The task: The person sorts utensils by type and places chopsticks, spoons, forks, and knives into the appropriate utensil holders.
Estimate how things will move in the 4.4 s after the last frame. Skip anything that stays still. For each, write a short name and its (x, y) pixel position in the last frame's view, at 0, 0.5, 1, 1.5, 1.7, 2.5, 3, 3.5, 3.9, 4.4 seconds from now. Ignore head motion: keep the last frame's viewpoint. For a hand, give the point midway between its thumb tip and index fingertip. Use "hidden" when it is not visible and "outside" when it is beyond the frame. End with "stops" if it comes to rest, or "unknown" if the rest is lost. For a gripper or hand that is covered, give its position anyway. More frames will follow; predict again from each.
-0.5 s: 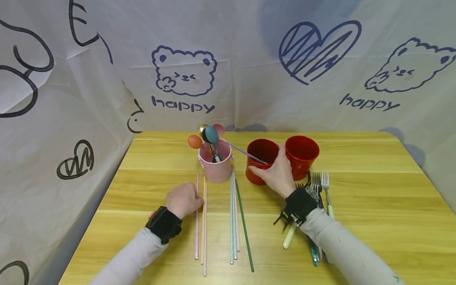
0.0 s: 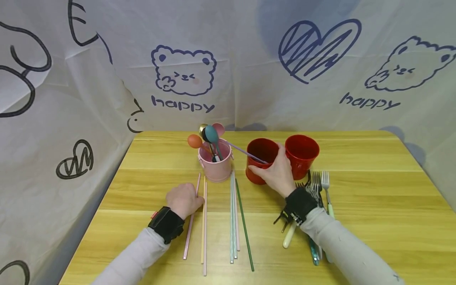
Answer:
pink chopstick: (192, 216) (191, 209) (187, 187) (188, 173) (191, 167) (217, 133) (242, 149) stops
left hand: (198, 199) (193, 188) (188, 171) (190, 161) (192, 158) (215, 131) (239, 149) (235, 158) (217, 173) (202, 187)

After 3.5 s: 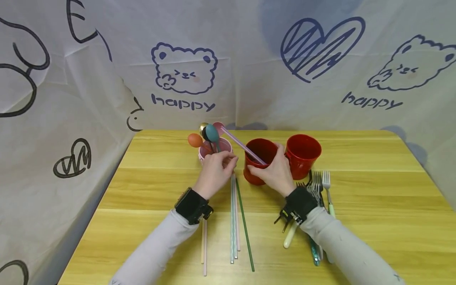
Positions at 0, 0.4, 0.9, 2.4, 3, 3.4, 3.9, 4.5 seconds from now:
yellow chopstick: (202, 242) (202, 242) (202, 242) (202, 242) (203, 222) (201, 223) (200, 221) (186, 215)
left hand: (235, 157) (217, 172) (202, 187) (202, 202) (203, 201) (202, 200) (201, 202) (192, 201)

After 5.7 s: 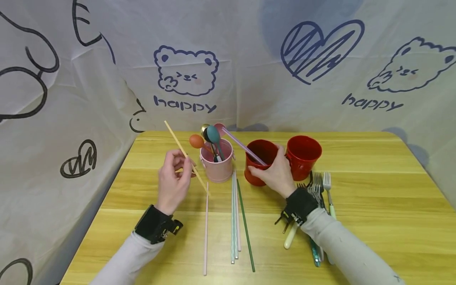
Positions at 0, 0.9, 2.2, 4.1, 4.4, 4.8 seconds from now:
yellow chopstick: (187, 159) (235, 138) (242, 146) stops
pale pink chopstick: (207, 229) (207, 229) (207, 229) (194, 223) (194, 219) (191, 208)
left hand: (189, 157) (235, 139) (209, 187) (202, 201) (201, 194) (199, 185)

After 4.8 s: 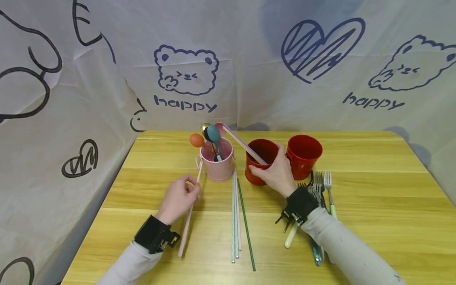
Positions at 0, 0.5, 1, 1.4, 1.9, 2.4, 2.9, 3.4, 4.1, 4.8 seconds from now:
pale pink chopstick: (191, 207) (187, 208) (184, 172) (191, 146) (218, 130) (242, 139) (244, 144) stops
pink bucket holding spoons: (218, 160) (218, 160) (218, 160) (218, 160) (218, 160) (218, 160) (218, 160) (217, 158) (209, 149) (209, 151)
left hand: (199, 184) (193, 184) (182, 159) (184, 138) (210, 126) (238, 137) (234, 164) (231, 169) (220, 163) (234, 201)

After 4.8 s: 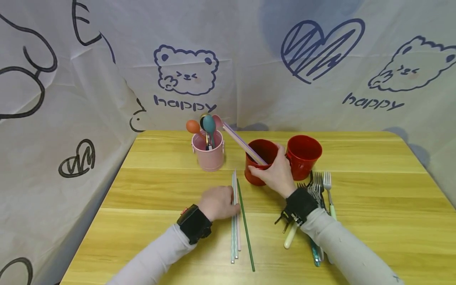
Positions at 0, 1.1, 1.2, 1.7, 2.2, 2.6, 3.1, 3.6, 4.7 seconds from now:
light blue chopstick: (235, 217) (229, 220) (229, 221) (228, 216) (222, 202) (218, 193) (215, 167) (209, 131) (242, 145)
left hand: (233, 201) (230, 205) (230, 205) (229, 203) (222, 193) (220, 183) (216, 164) (218, 138) (238, 164)

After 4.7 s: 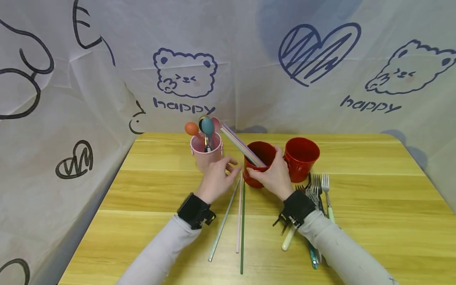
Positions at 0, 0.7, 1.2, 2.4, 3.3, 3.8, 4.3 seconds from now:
light blue chopstick: (225, 219) (225, 219) (225, 219) (224, 220) (222, 215) (220, 203) (222, 184)
left hand: (236, 165) (228, 177) (226, 191) (225, 209) (224, 206) (221, 195) (221, 179)

